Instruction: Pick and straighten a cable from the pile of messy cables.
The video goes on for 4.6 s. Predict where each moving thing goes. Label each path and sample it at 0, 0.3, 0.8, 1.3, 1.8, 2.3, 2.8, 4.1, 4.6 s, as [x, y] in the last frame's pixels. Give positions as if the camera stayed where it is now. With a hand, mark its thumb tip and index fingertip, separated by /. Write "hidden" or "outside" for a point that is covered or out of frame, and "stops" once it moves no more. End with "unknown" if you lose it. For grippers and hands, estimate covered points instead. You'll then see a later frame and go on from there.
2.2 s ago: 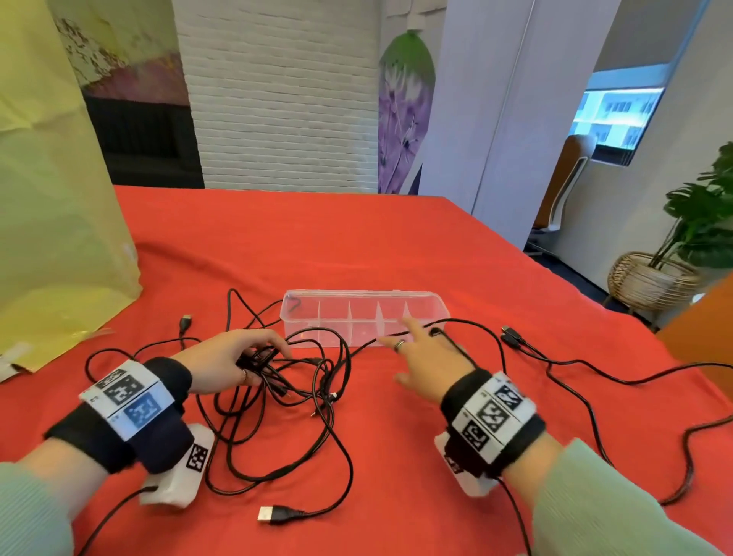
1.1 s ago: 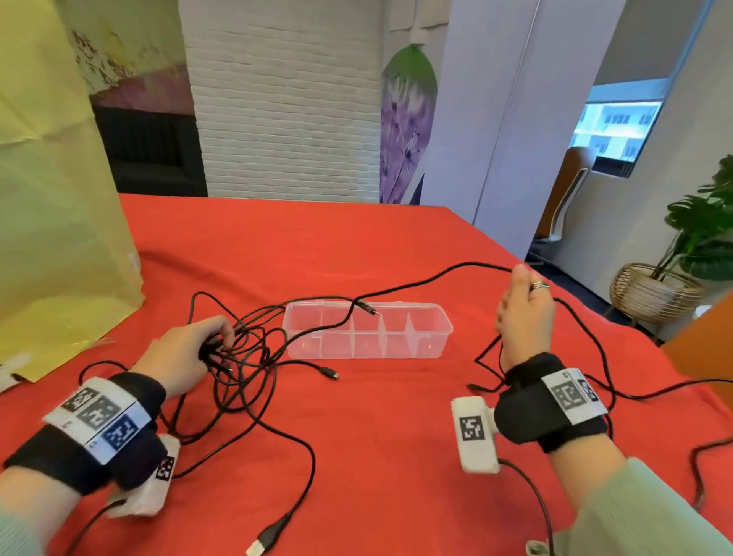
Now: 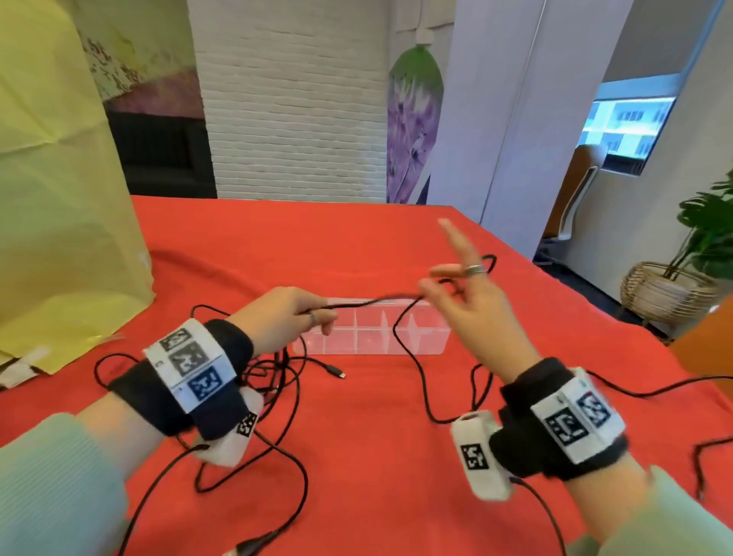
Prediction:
tangled bunch of black cables: [273, 384] [292, 397] [252, 402] [305, 405] [276, 402] [267, 383] [280, 383] [271, 385] [273, 394]
black cable: [401, 298] [423, 262] [482, 254] [376, 381] [478, 243] [449, 313] [374, 336] [535, 365] [562, 365]
left hand: [338, 312]/[327, 333] [354, 302]/[351, 322] [304, 347]/[300, 368] [344, 311]/[359, 306] [307, 380]/[326, 360] [300, 339]/[302, 343] [317, 338]/[321, 333] [292, 436]/[307, 375] [266, 413]/[277, 398]
right hand: [424, 284]/[438, 222] [367, 296]/[390, 324] [595, 220]/[563, 250] [334, 310]/[321, 310] [509, 213]/[477, 234] [440, 261]/[430, 268] [387, 285]/[385, 299] [557, 357]/[546, 338] [418, 396]/[403, 370]

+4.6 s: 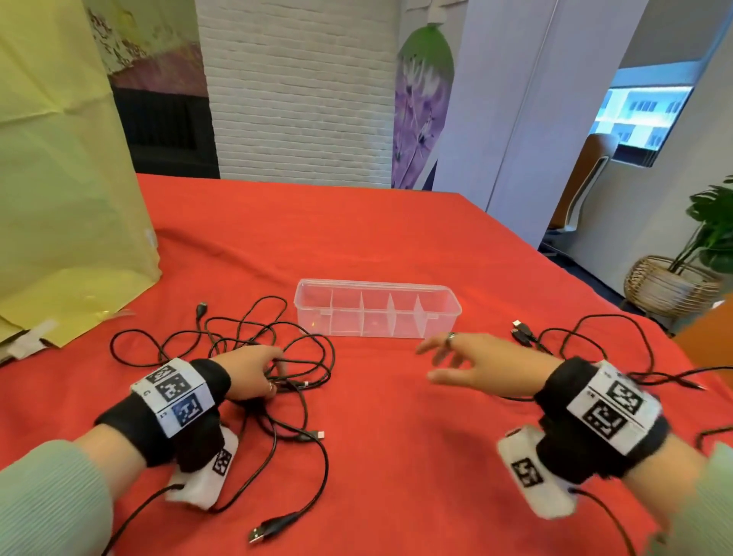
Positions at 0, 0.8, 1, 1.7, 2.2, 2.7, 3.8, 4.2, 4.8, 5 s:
tangled bunch of black cables: [281, 373] [305, 352] [300, 345] [316, 397] [296, 377] [292, 394] [288, 393] [291, 380] [300, 394] [301, 389]
black cable: hidden [381, 357] [410, 339] [370, 380] [451, 301] [368, 339] [357, 304] [428, 281] [368, 335] [384, 365]
left hand: [273, 390]/[285, 377] [292, 347]/[318, 313] [273, 329]/[288, 303] [361, 356]/[369, 328] [317, 329]/[328, 325] [336, 329]/[342, 346] [342, 348]/[350, 368] [312, 322]/[308, 346] [338, 340]/[332, 357] [325, 334]/[323, 353]
right hand: [427, 378]/[412, 352] [421, 340]/[430, 366] [496, 320]/[494, 344] [362, 330]/[361, 354] [605, 258]/[588, 281] [323, 374]/[325, 343] [341, 329]/[329, 312] [463, 270]/[464, 301] [330, 350]/[336, 352] [357, 339]/[371, 361]

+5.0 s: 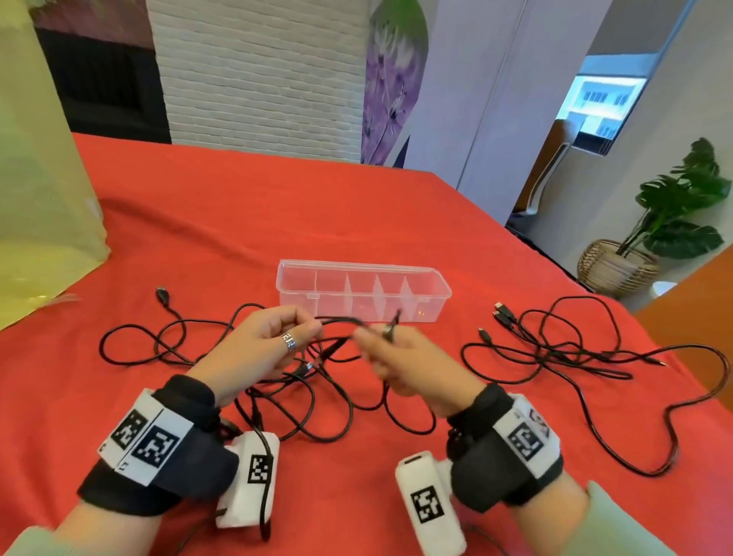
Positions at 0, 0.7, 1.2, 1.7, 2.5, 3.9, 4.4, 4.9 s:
tangled bunch of black cables: [292, 384] [285, 378] [286, 378] [281, 338] hidden hidden hidden hidden
black cable: [384, 355] [530, 332] hidden hidden hidden hidden hidden hidden
black cable: hidden hidden hidden [392, 278] [479, 313] [368, 293] [481, 254] [444, 289]
long black cable: hidden hidden hidden hidden [226, 318] [273, 384] stops
left hand: [317, 322]/[315, 343] [302, 360]/[302, 345] [290, 398]/[298, 361] [282, 346]/[303, 312] [173, 263]/[193, 255] [319, 322]/[318, 340] [269, 254]/[256, 282] [313, 290]/[322, 300]
right hand: [354, 327]/[371, 351] [525, 338]/[548, 339] [395, 346]/[407, 340] [446, 268]/[437, 288] [586, 259]/[573, 274] [389, 285]/[394, 288] [565, 200]/[574, 187] [454, 255]/[453, 282]

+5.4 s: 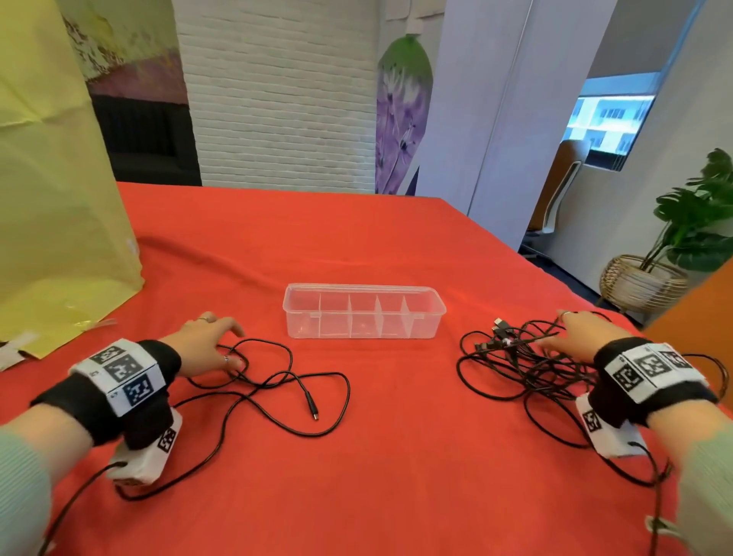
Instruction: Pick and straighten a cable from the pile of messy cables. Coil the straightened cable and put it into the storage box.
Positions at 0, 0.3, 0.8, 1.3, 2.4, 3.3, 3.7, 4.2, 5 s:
black cable: [533, 361] [478, 368] hidden hidden hidden hidden hidden hidden hidden
long black cable: [263, 390] [262, 389] [309, 385] [314, 341] [290, 313] [356, 304] [346, 293] [292, 342] [316, 353]
left hand: [241, 366]/[240, 336] [234, 353]/[235, 363] [302, 311]/[315, 323] [279, 289]/[288, 301] [196, 266]/[169, 273] [307, 294]/[298, 315] [301, 297]/[318, 287] [300, 310]/[324, 304] [317, 328]/[342, 359]
right hand: [533, 339]/[559, 322] [490, 332]/[446, 307] [325, 378]/[323, 358] [344, 311]/[329, 295] [502, 261]/[502, 243] [437, 315]/[428, 335] [405, 356]/[412, 309] [309, 335]/[304, 354] [361, 321]/[352, 333]

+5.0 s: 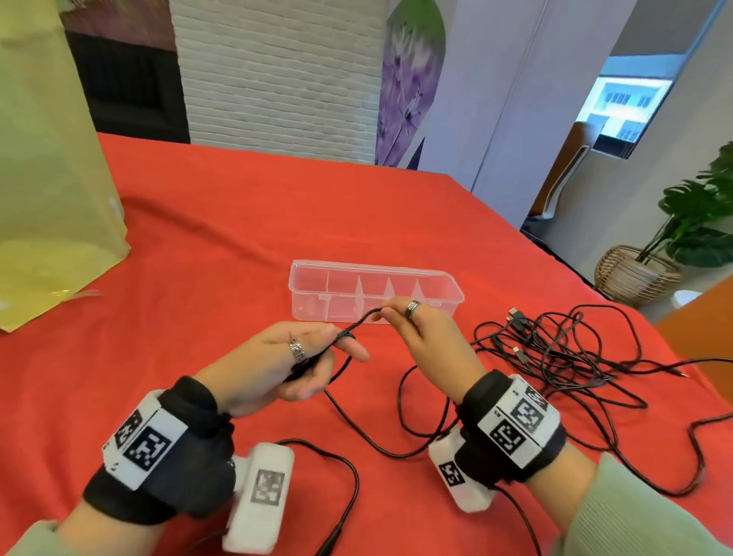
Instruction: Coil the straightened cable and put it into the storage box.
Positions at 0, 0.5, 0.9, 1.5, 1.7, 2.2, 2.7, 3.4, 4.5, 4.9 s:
long black cable: [341, 350] [325, 314] [340, 294] [327, 332] [314, 339] [312, 326] [332, 357] [311, 317] [306, 313] [340, 361]
left hand: [344, 322]/[368, 356] [309, 290]/[319, 319] [231, 261]/[253, 270] [317, 308]/[333, 333] [318, 303]/[332, 331] [322, 299]/[352, 296] [347, 324]/[359, 354] [321, 305]/[340, 281] [315, 304]/[336, 281] [351, 330]/[379, 368]
right hand: [382, 309]/[370, 322] [391, 304]/[392, 322] [430, 359]/[426, 366] [330, 320]/[314, 316] [348, 304]/[338, 327] [320, 360]/[315, 380] [369, 297]/[367, 299] [313, 424]/[311, 412] [328, 385]/[328, 384] [365, 308]/[372, 313]

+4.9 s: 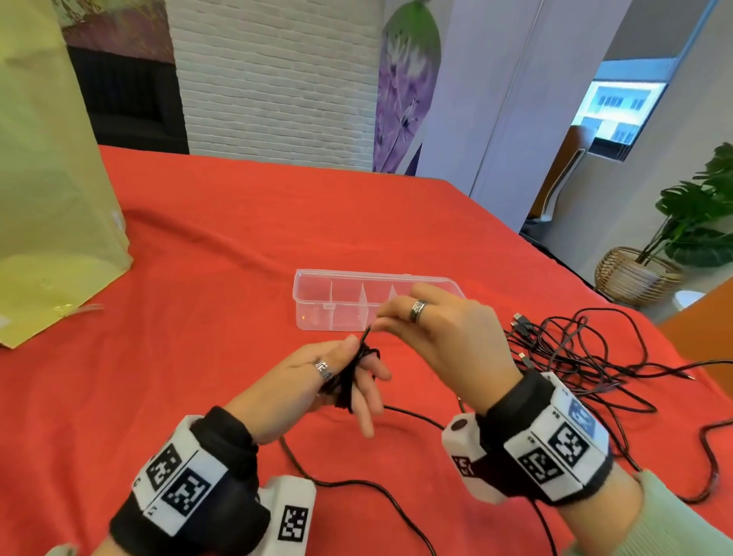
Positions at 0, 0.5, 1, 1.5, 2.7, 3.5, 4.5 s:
long black cable: [349, 373] [309, 317] [340, 366] [297, 321] [339, 345] [309, 327] [342, 374]
left hand: [360, 341]/[388, 379] [315, 302]/[338, 286] [348, 319]/[383, 353] [288, 289]/[327, 280] [355, 341]/[376, 328] [298, 290]/[338, 286] [365, 341]/[379, 350]
right hand: [373, 319]/[380, 323] [331, 424]/[340, 421] [347, 336]/[339, 340] [330, 428]/[318, 424] [365, 343]/[353, 353] [329, 416]/[338, 415] [373, 313]/[388, 324]

